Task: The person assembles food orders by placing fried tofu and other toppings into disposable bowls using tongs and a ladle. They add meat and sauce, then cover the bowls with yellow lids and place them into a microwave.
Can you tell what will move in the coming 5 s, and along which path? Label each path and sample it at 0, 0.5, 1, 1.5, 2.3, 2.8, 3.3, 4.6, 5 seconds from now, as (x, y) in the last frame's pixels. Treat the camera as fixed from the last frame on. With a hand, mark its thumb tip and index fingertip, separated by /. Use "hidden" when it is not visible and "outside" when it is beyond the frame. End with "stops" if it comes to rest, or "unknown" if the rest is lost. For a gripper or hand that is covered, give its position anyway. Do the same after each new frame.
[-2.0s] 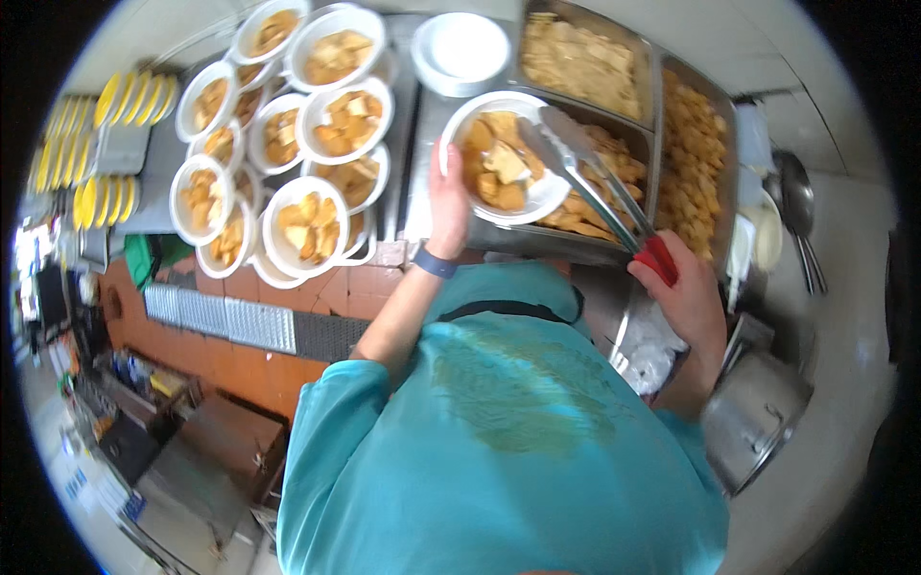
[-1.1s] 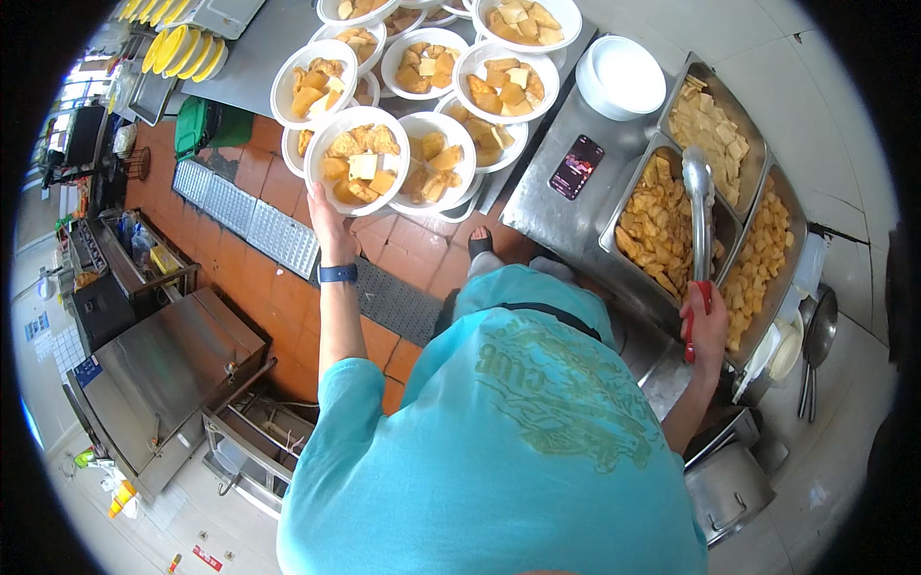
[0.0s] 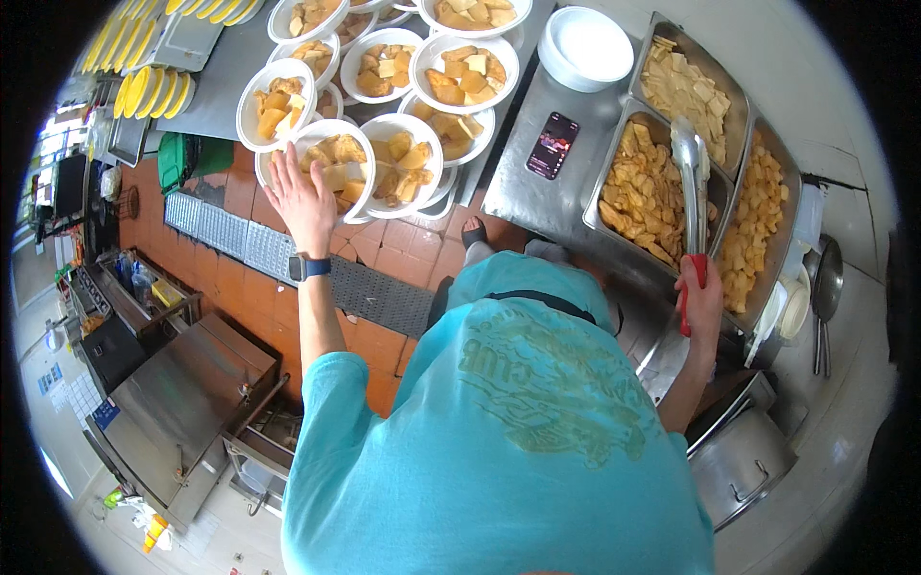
metal tongs with red handle: (694, 223) (693, 237) (661, 215) (723, 235) (721, 154) (759, 211) (762, 268) (731, 230) (744, 232)
white disposable bowl: (591, 45) (591, 45) (571, 39) (603, 95) (631, 189) (667, 153) (661, 155) (608, 159) (614, 157)
left hand: (317, 163)/(289, 145) (603, 45)/(606, 23) (552, 15)/outside (577, 80)/(562, 55) (613, 167)/(598, 156) (648, 124)/(646, 120) (646, 128)/(639, 126) (584, 143)/(573, 129) (591, 136)/(583, 123)
right hand: (685, 255)/(682, 264) (697, 278)/(713, 277) (663, 248)/(677, 245) (715, 282)/(710, 291) (727, 168)/(739, 181) (773, 244)/(774, 254) (756, 296)/(755, 301) (735, 255)/(745, 246) (751, 265)/(757, 261)

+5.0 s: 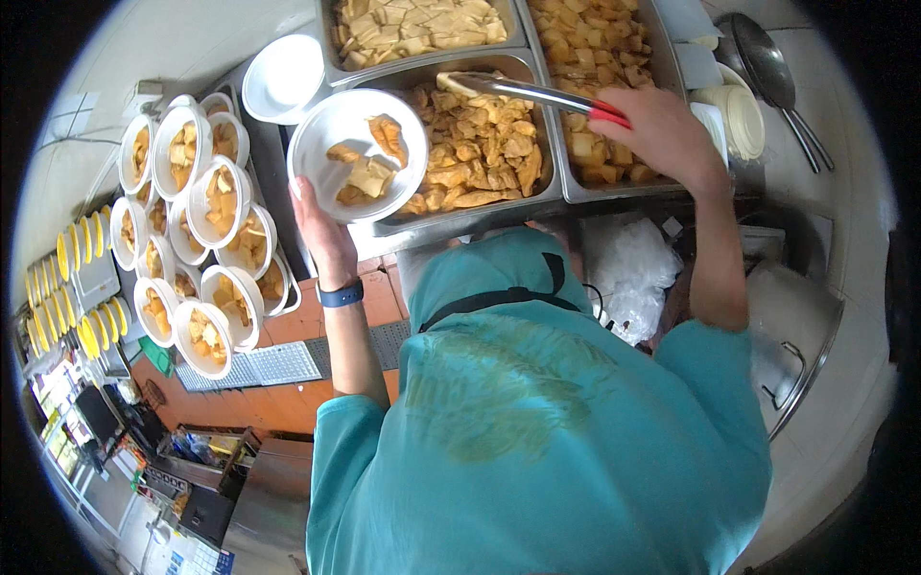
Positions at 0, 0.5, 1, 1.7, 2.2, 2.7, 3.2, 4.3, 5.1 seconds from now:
metal tongs with red handle: (547, 98) (640, 188) (634, 184) (626, 185) (620, 152) (590, 164) (590, 164) (590, 164) hidden
white disposable bowl: (358, 155) (434, 137) (461, 139) (514, 125) (439, 150) (326, 218) (241, 207) (253, 224) (253, 224)
left hand: (296, 180)/(306, 160) (384, 123)/(397, 113) (423, 121)/(430, 110) (473, 99)/(481, 93) (357, 149)/(372, 131) (253, 288)/(256, 266) (237, 344)/(235, 330) (386, 376)/(391, 379) (208, 498)/(208, 499)
right hand: (596, 126)/(608, 112) (653, 229)/(676, 213) (641, 215)/(657, 206) (645, 236)/(648, 246) (628, 190)/(656, 182) (362, 240)/(357, 237) (240, 228)/(246, 225) (360, 249)/(354, 242) (381, 288)/(393, 288)

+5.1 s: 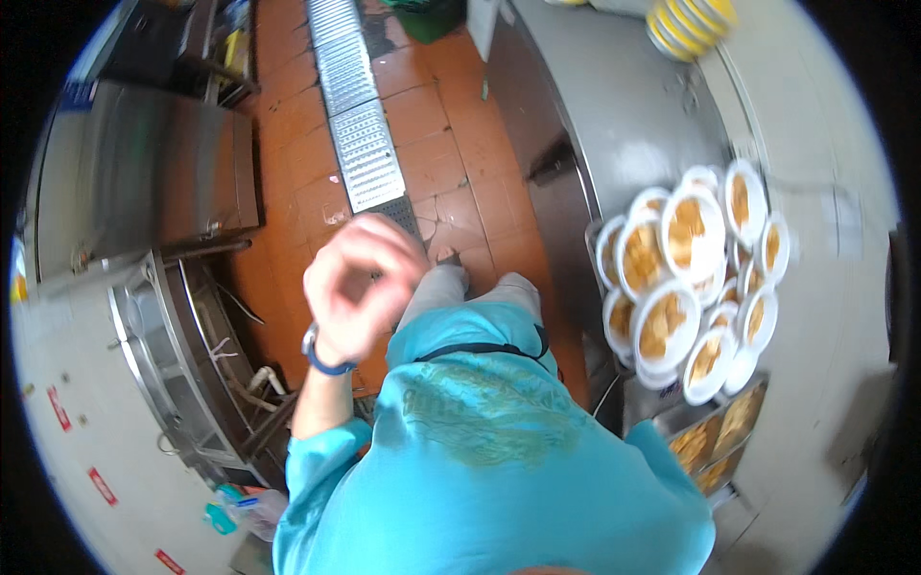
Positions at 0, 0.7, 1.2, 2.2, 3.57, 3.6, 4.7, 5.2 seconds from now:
right hand: (547, 359)/(546, 369) (418, 87)/(425, 90) (363, 20)/(366, 23) outside unknown

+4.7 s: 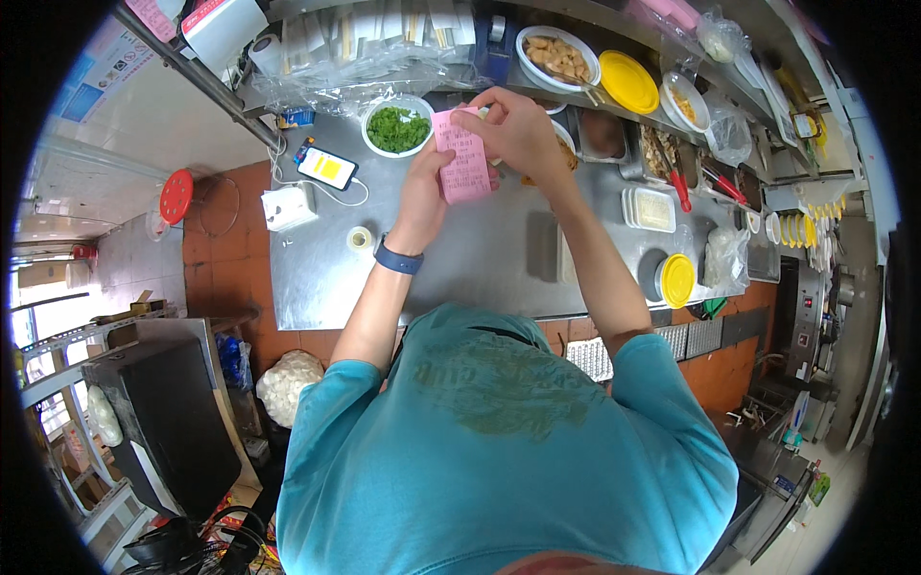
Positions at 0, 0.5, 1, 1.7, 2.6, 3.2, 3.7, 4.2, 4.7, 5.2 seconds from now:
pink order ticket: (463, 154) (476, 171) (612, 103) (749, 81) (680, 11) stops
white disposable bowl of tofu: (773, 229) (773, 229) (773, 229) (773, 229) (773, 229) (773, 229) (756, 210) (765, 223) (732, 381) (658, 482)
left hand: (452, 155)/(466, 115) (478, 188)/(478, 137) (496, 232)/(506, 185) (480, 280)/(492, 267) (623, 317)/(627, 316) (756, 286)/(751, 289) (748, 203)/(738, 202) (764, 213)/(761, 210) (732, 365)/(727, 369) (671, 468)/(665, 467)
right hand: (460, 121)/(476, 115) (471, 115)/(471, 128) (598, 32)/(571, 47) (735, 29)/(705, 23) (646, 340)/(639, 357) (580, 423)/(575, 423) (628, 444)/(626, 440) (586, 441)/(581, 438) (619, 559)/(617, 561) outside

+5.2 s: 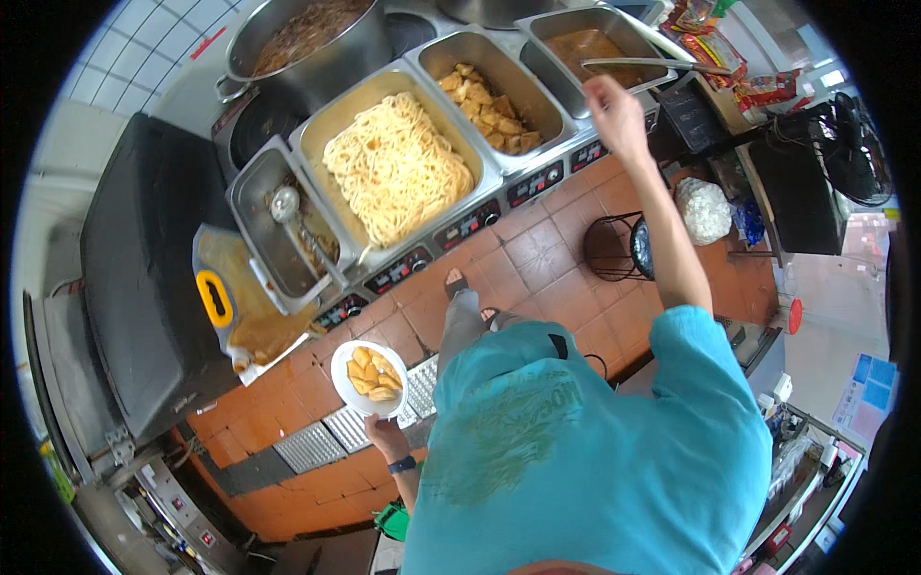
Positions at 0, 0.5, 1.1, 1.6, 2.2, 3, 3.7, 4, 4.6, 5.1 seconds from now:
white disposable bowl of tofu: (370, 378) (394, 329) (612, 455) (651, 483) (667, 507) (668, 529) (656, 532) (654, 533) (642, 545) (630, 541)
metal tongs with red handle: (632, 568) (632, 568) (632, 568) (632, 568) (652, 543) (640, 542) (633, 544) (624, 555) (623, 567) outside
left hand: (372, 412)/(373, 400) (408, 365)/(391, 357) (631, 423)/(610, 431) (657, 446)/(650, 451) (663, 469)/(667, 461) (662, 502)/(667, 495) (652, 511)/(655, 506) (651, 511)/(654, 507) (642, 523)/(647, 518) (632, 509)/(642, 500)
right hand: (592, 94)/(591, 87) (464, 245)/(452, 243) (536, 407)/(539, 406) (620, 506)/(614, 510) (646, 534)/(639, 542) (637, 542)/(625, 546) (625, 558)/(613, 560) (620, 565)/(608, 567) outside outside

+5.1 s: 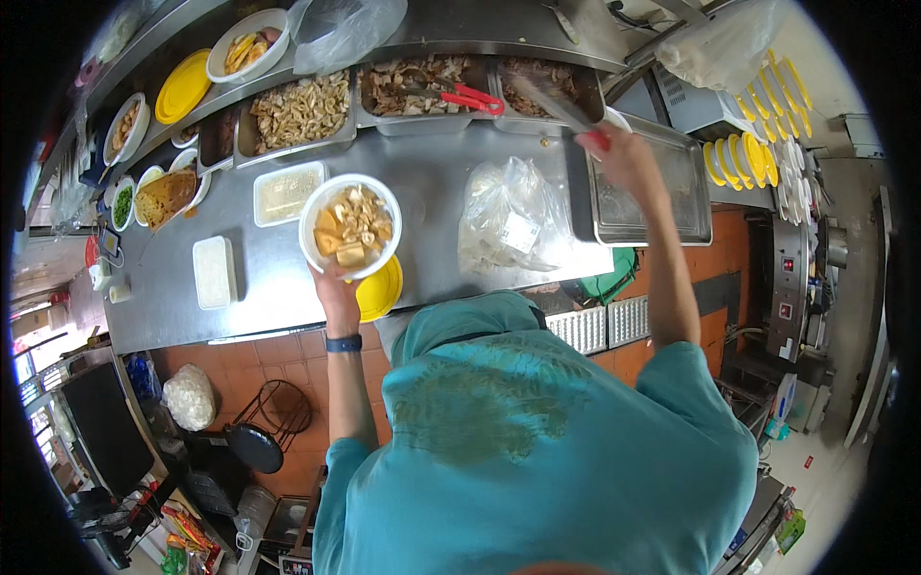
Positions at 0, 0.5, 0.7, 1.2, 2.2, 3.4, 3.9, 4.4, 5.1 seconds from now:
white disposable bowl of tofu: (350, 226) (429, 206) (459, 189) (485, 167) (441, 186) (422, 164) stops
metal tongs with red handle: (558, 106) (576, 98) (593, 114) (578, 168) (524, 101) (468, 94) (465, 96) (461, 129) (466, 100)
left hand: (333, 261)/(313, 246) (409, 243)/(394, 212) (433, 215)/(421, 192) (459, 191)/(448, 167) (423, 223)/(403, 192) (409, 193)/(394, 176) stops
right hand: (581, 136)/(597, 135) (577, 107)/(591, 126) (593, 122)/(601, 141) (604, 193)/(614, 200) (560, 122)/(570, 129) (475, 96)/(505, 106) (495, 96)/(520, 116) (510, 140)/(537, 151) (513, 116)/(537, 126)

